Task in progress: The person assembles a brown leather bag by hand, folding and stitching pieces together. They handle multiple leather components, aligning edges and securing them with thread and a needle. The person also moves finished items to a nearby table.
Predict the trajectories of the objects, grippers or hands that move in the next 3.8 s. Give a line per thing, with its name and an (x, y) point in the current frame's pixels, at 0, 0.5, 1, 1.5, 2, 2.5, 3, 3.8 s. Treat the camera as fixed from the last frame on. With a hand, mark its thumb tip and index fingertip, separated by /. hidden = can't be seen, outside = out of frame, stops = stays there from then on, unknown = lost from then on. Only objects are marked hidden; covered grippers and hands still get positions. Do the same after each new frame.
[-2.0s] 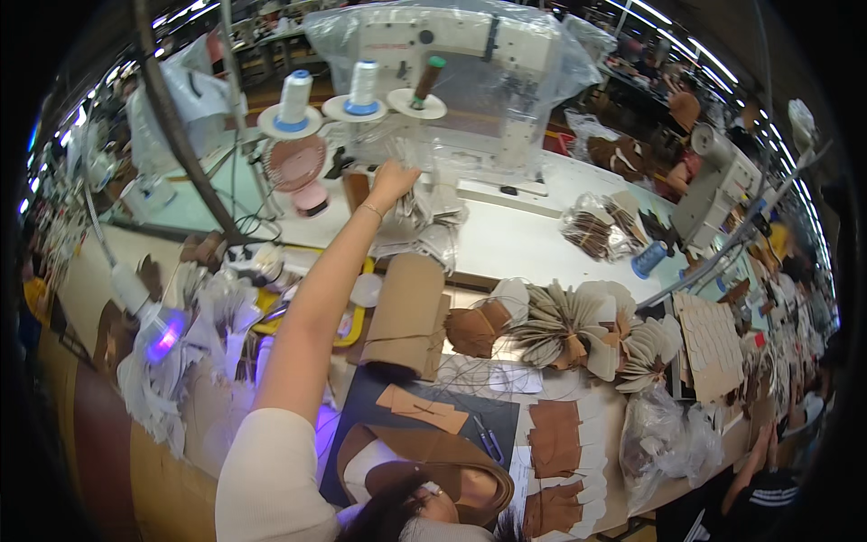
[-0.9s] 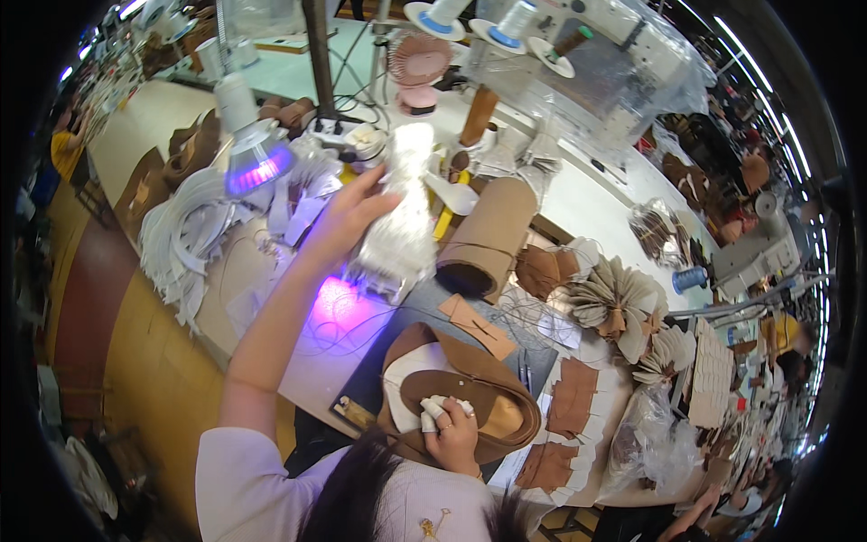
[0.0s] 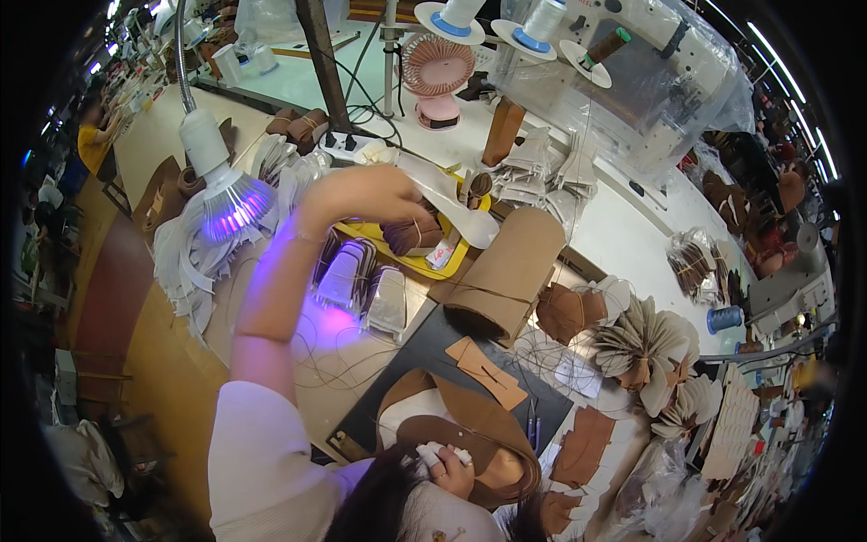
banded stack of tan and grey leather pieces: (386, 301) (386, 301) (386, 301) (386, 301) (386, 301) (377, 273) (356, 309) (470, 471)
left hand: (416, 219)/(404, 212) (331, 176)/(342, 167) (333, 173)/(332, 158) (335, 171)/(334, 148) (346, 263)/(346, 233) (399, 280)/(381, 231) (337, 318)/(318, 283) (471, 451)/(476, 454)
right hand: (423, 465)/(423, 449) (416, 460)/(419, 444) (409, 458)/(414, 440) (414, 459)/(419, 443) (406, 469)/(419, 454) (394, 465)/(420, 434) (398, 453)/(419, 425) (399, 433)/(410, 428)

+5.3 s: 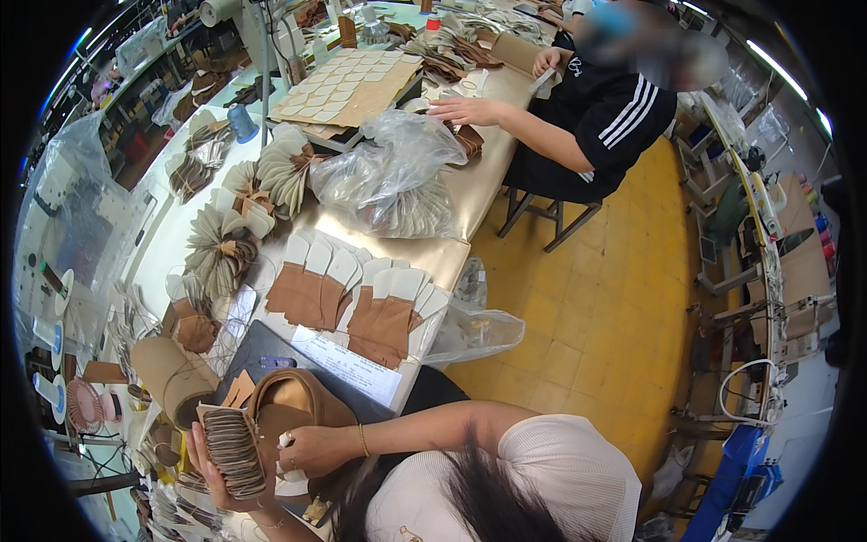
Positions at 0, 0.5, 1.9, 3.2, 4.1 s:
banded stack of tan and grey leather pieces: (232, 453) (239, 443) (293, 433) (344, 428) (166, 220)
left hand: (255, 445)/(206, 464) (266, 435)/(215, 454) (315, 441)/(276, 441) (302, 447)/(297, 444) (109, 209)/(131, 199)
right hand: (300, 474)/(285, 467) (304, 491)/(291, 473) (305, 481)/(293, 476) (318, 480)/(292, 469) (318, 475)/(297, 466)

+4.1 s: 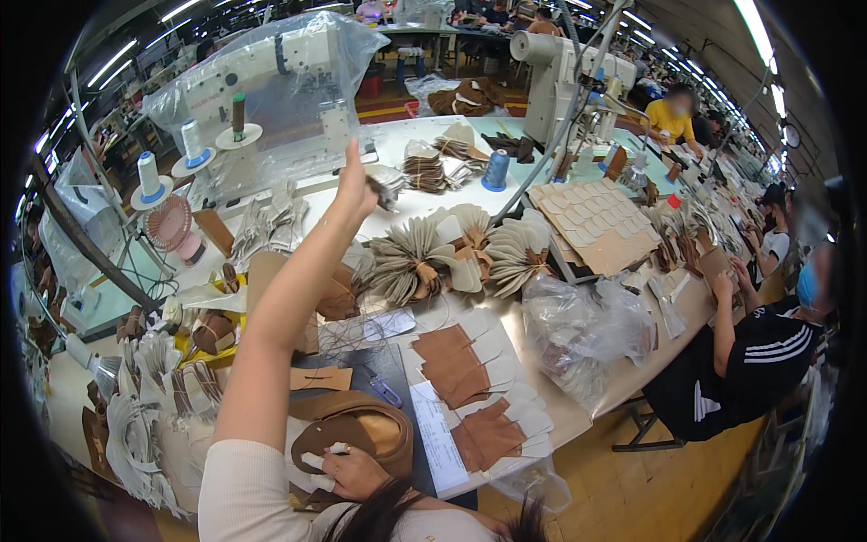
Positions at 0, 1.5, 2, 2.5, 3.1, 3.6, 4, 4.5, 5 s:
banded stack of brown and grey leather pieces: (203, 389) (210, 395) (151, 370) (364, 205) (362, 213) stops
banded stack of brown and grey leather pieces: hidden hidden (183, 387) (183, 387) (186, 396) (190, 369) (381, 192) (369, 210) (360, 226)
bundle of grey and brown leather tabs: (158, 373) (158, 373) (158, 373) (158, 373) (158, 373) (158, 373) (158, 373) (158, 373) (163, 393)
left hand: (353, 135)/(371, 144) (217, 392)/(171, 372) (176, 382)/(126, 350) (340, 165)/(365, 174) (190, 372)/(163, 369) (208, 373)/(166, 354) (383, 214)/(384, 167) (405, 215)/(406, 192) (164, 373)/(155, 379)
right hand: (324, 482)/(316, 462) (329, 468)/(325, 461) (324, 477)/(327, 473) (329, 480)/(323, 471) (333, 470)/(328, 466) (334, 508)/(316, 460) (333, 493)/(323, 457) (349, 480)/(340, 448) (348, 472)/(345, 430)

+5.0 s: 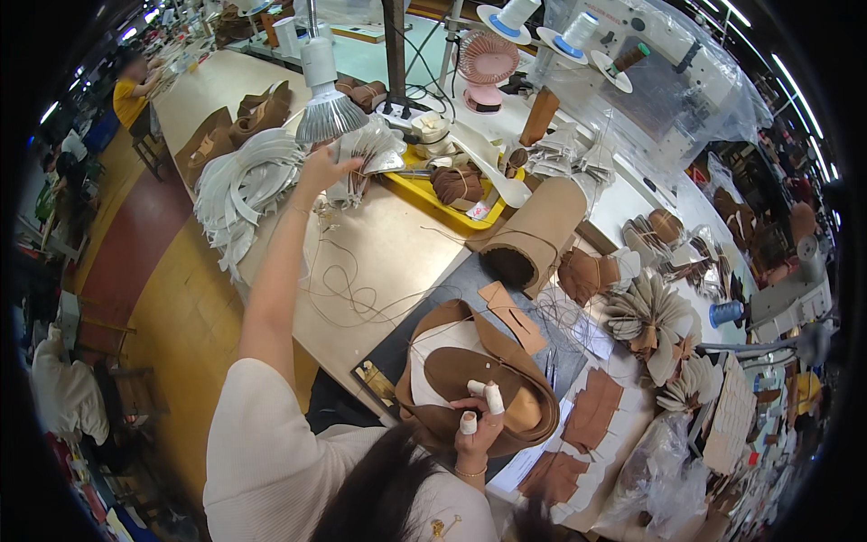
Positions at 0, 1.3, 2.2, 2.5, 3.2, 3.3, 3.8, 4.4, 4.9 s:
bundle of grey and brown leather tabs: (344, 176) (354, 197) (634, 189) (692, 191) (687, 213) stops
fanned bundle of grey and tan leather tabs: (374, 142) (374, 142) (374, 142) (374, 142) (374, 142) (374, 142) (351, 117) (363, 133) (328, 214)
left hand: (361, 160)/(340, 154) (364, 191)/(353, 168) (645, 198)/(617, 142) (692, 207)/(682, 153) (472, 210)/(484, 197) (392, 168)/(392, 152) (349, 146)/(332, 134) (350, 164)/(345, 137) (327, 241)/(311, 221)
right hand: (463, 414)/(491, 379) (455, 394)/(466, 382) (446, 397)/(459, 384) (475, 382)/(482, 369) (455, 403)/(481, 383) (457, 413)/(494, 387) (449, 396)/(479, 378) (452, 386)/(468, 375) (456, 387)/(466, 378)

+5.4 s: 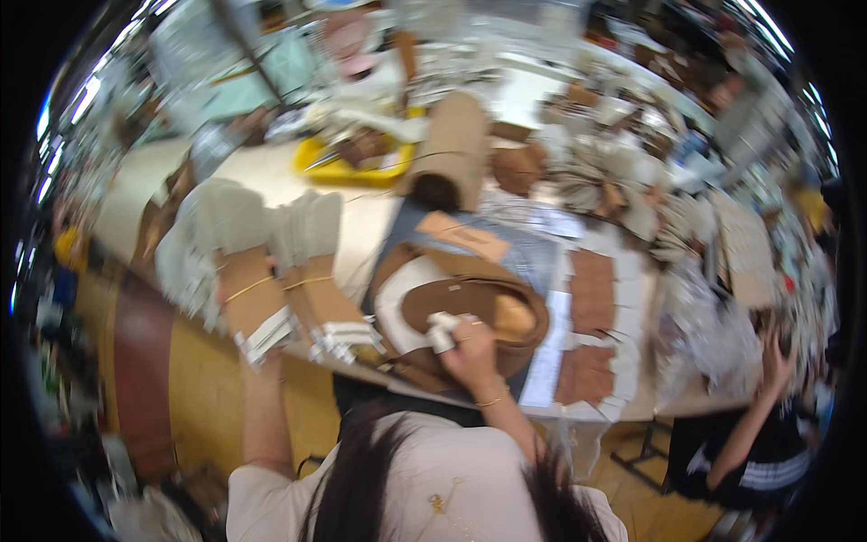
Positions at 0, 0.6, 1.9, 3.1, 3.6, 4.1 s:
fanned bundle of grey and tan leather tabs: (278, 278) (643, 42) (611, 80) stops
small bunch of rubber bands and scraps: (271, 232) (271, 232) (271, 232) (263, 241) (243, 208) (353, 236)
left hand: (218, 280)/(249, 247) (661, 64)/(637, 43) (240, 269)/(238, 262) (278, 237)/(271, 231) (262, 200)/(259, 198) (357, 225)/(358, 223)
right hand: (435, 331)/(437, 319) (504, 278)/(511, 253) (471, 339)/(484, 287) (456, 325)/(462, 304) (457, 326)/(465, 300) (424, 306)/(475, 267)

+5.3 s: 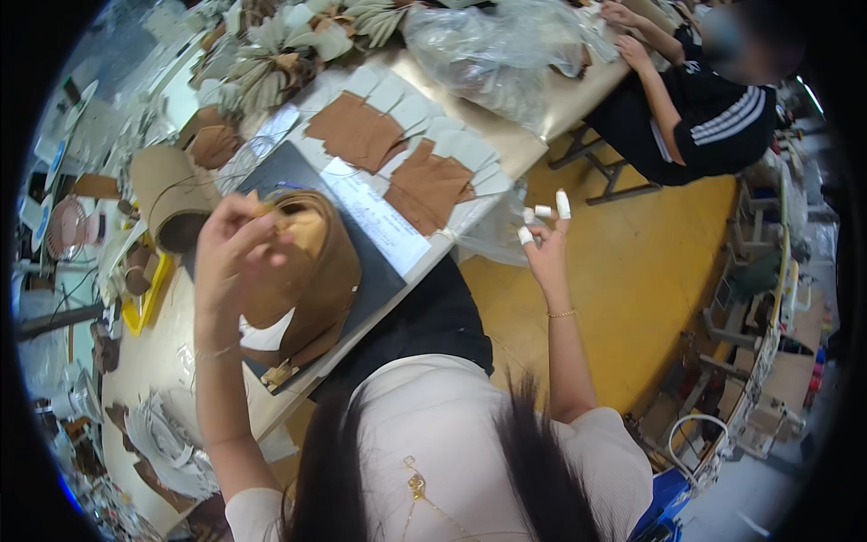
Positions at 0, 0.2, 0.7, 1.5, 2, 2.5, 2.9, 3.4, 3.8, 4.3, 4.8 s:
small bunch of rubber bands and scraps: (275, 217) (303, 180) (357, 150) (392, 153) (384, 82) hidden hidden hidden hidden hidden hidden
left hand: (266, 214)/(260, 211) (295, 174)/(289, 171) (354, 147)/(351, 144) (394, 146)/(389, 144) (390, 68)/(387, 73) (325, 53)/(332, 45) (205, 368)/(195, 337) (211, 362)/(210, 347) (182, 264)/(166, 259) (157, 297)/(166, 289) (145, 336)/(147, 328)
right hand: (523, 229)/(561, 191) (518, 227)/(543, 192) (546, 172)/(583, 141) (524, 194)/(562, 157) (522, 225)/(544, 198) (531, 198)/(547, 173) (415, 176)/(413, 138) (293, 195)/(282, 160) (329, 208)/(306, 169) (320, 207)/(315, 168) (321, 193)/(315, 164)

